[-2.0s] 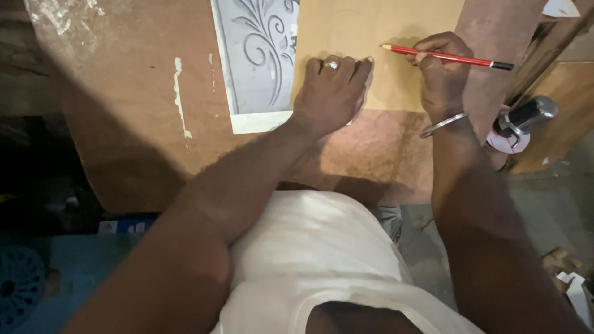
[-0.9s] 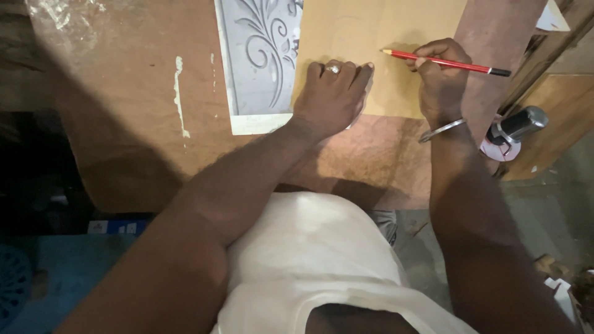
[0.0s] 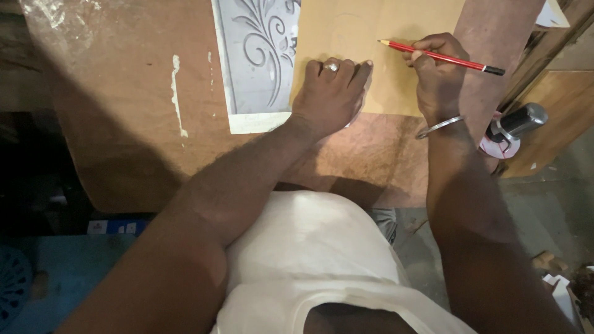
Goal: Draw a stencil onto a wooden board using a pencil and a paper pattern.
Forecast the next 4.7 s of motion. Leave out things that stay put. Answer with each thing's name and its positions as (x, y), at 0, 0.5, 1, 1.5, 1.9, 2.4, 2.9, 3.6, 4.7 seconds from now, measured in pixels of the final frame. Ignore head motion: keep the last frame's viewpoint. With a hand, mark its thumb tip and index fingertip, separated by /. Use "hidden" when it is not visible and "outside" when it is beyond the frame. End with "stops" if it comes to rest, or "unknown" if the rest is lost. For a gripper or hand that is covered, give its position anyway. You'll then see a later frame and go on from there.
red pencil with black end: (442, 57) (455, 43) (456, 47) (451, 48) (451, 49) (449, 46) (448, 44) (451, 44) (453, 51)
right hand: (417, 53)/(419, 48) (429, 41)/(432, 34) (427, 51)/(426, 47) (424, 52)/(423, 49) (424, 52)/(424, 49) (422, 44)/(422, 41) (422, 39)/(425, 34) (429, 34)/(431, 29) (439, 42)/(442, 31)

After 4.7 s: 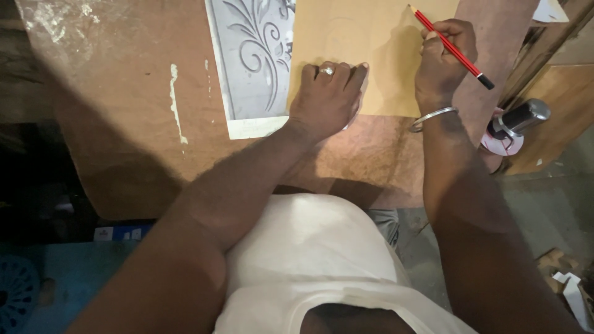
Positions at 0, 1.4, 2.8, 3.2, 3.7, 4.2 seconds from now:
red pencil with black end: (451, 46) (462, 64) (437, 61) (435, 57) stops
right hand: (437, 38)/(438, 26) (442, 52)/(445, 45) (411, 58)/(411, 56) (411, 51)/(414, 46) (414, 45)/(416, 39) (421, 42)/(423, 35)

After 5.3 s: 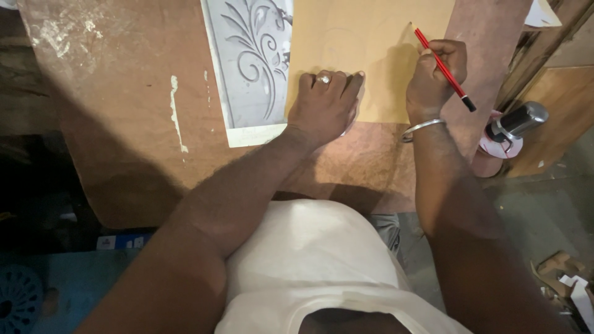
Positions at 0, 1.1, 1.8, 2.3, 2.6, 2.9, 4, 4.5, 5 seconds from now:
red pencil with black end: (443, 67) (453, 78) (453, 80) (449, 75) (445, 72) (443, 68) (443, 67) (449, 72) (451, 67)
right hand: (429, 56)/(432, 47) (436, 66)/(439, 58) (433, 68)/(437, 62) (426, 66)/(430, 60) (425, 62)/(427, 57) (423, 58)/(425, 53) (424, 57)/(426, 52) (428, 61)/(430, 56) (438, 54)/(439, 50)

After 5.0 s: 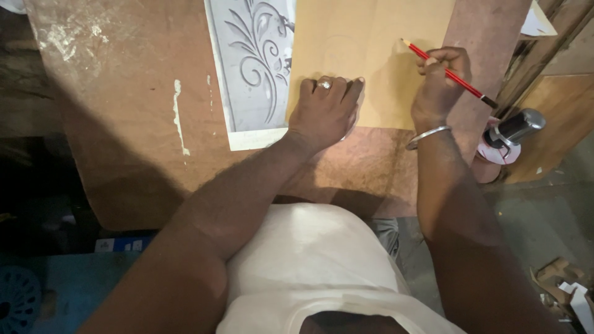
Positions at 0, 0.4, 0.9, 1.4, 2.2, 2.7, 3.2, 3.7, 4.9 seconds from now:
right hand: (436, 60)/(437, 56) (429, 60)/(429, 49) (426, 60)/(428, 52) stops

